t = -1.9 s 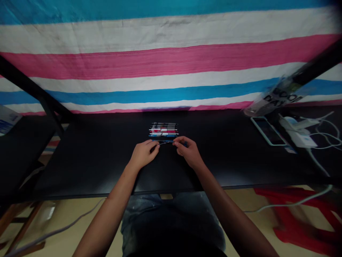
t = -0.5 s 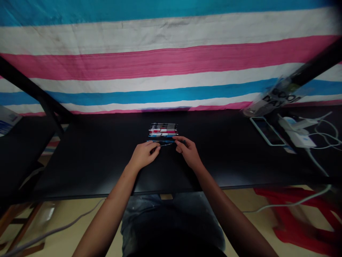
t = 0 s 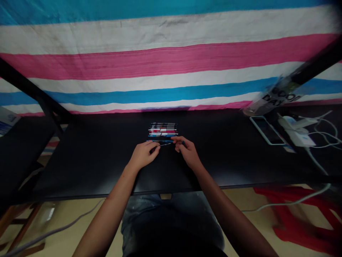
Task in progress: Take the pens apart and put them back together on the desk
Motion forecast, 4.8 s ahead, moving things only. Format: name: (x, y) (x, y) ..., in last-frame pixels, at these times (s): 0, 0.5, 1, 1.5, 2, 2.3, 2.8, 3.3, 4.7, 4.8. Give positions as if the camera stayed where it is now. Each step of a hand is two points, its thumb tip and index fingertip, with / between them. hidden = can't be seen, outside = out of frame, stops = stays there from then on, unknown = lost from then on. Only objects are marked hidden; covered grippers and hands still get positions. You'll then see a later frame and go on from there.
blue pen grip section: (181, 144) (178, 148) (176, 142) (175, 141) (172, 142) stops
left hand: (159, 147)/(161, 147) (158, 147)/(160, 146) (158, 146)/(160, 145) (158, 146)/(160, 145) (158, 146)/(160, 145) (159, 147)/(161, 146) (160, 147)/(161, 146) (161, 147)/(158, 148) (156, 143)/(156, 141) (156, 142)/(156, 141)
right hand: (176, 144)/(171, 139) (182, 139)/(172, 141) (182, 137)/(179, 139) (180, 138)/(177, 139) (177, 140)/(175, 140) (176, 141)/(174, 141) (173, 143)/(173, 142) stops

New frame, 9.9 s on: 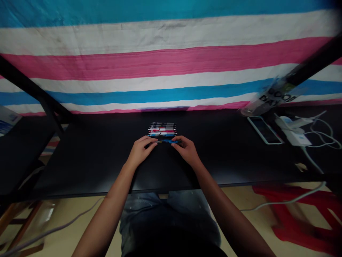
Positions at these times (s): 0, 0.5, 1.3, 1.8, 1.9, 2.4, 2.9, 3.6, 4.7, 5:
right hand: (172, 144)/(172, 141) (171, 144)/(171, 142) (170, 145)/(170, 145) (171, 144)/(171, 140) (171, 145)/(171, 142) (172, 142)/(173, 149) (171, 144)/(171, 146) (173, 140)/(172, 146) (172, 144)/(171, 141) (171, 145)/(171, 142)

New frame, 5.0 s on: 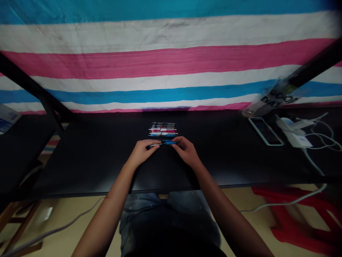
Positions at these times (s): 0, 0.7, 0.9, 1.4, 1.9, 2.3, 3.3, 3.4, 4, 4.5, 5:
blue pen grip section: (169, 143) (169, 142) (169, 143) (169, 146) (168, 145) (167, 145) (168, 145) (168, 143) (167, 145) (168, 144) (164, 150)
left hand: (159, 146)/(161, 143) (159, 146)/(158, 143) (159, 145)/(157, 143) (161, 147)/(158, 146) (160, 146)/(158, 145) (159, 146)/(157, 145) (159, 145)/(157, 143) (158, 144)/(156, 142) (159, 146)/(156, 147) (159, 144)/(156, 142) (140, 140)/(145, 152)
right hand: (172, 145)/(172, 142) (172, 144)/(171, 141) (172, 145)/(173, 141) (173, 142)/(174, 151) (172, 144)/(172, 144) (172, 145)/(171, 146) (174, 142)/(172, 149) (172, 144)/(170, 142) (173, 144)/(174, 151) (172, 143)/(172, 149) (167, 149)/(167, 155)

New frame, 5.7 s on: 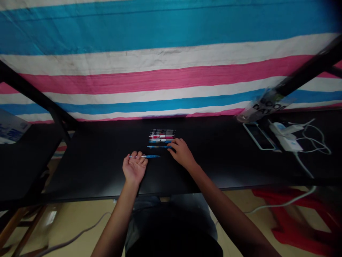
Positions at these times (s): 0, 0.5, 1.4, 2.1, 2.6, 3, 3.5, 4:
blue pen with refill: (145, 156) (144, 157) (145, 157) (145, 159) (147, 158) (150, 156) (157, 160) (164, 154)
blue pen grip section: (153, 156) (152, 156) (154, 158) (153, 159) (157, 158) (160, 156) (165, 162) (172, 154)
left hand: (131, 152)/(133, 159) (130, 153)/(132, 160) (132, 154)/(133, 160) (131, 154)/(133, 160) (133, 154)/(136, 160) (137, 151)/(138, 158) (144, 153)/(147, 160) (150, 152)/(149, 147)
right hand: (169, 148)/(165, 147) (170, 146)/(167, 146) (171, 145)/(169, 144) (170, 146)/(169, 144) (169, 144)/(168, 145) (173, 145)/(171, 145) (169, 163)/(166, 161) (177, 156)/(174, 153)

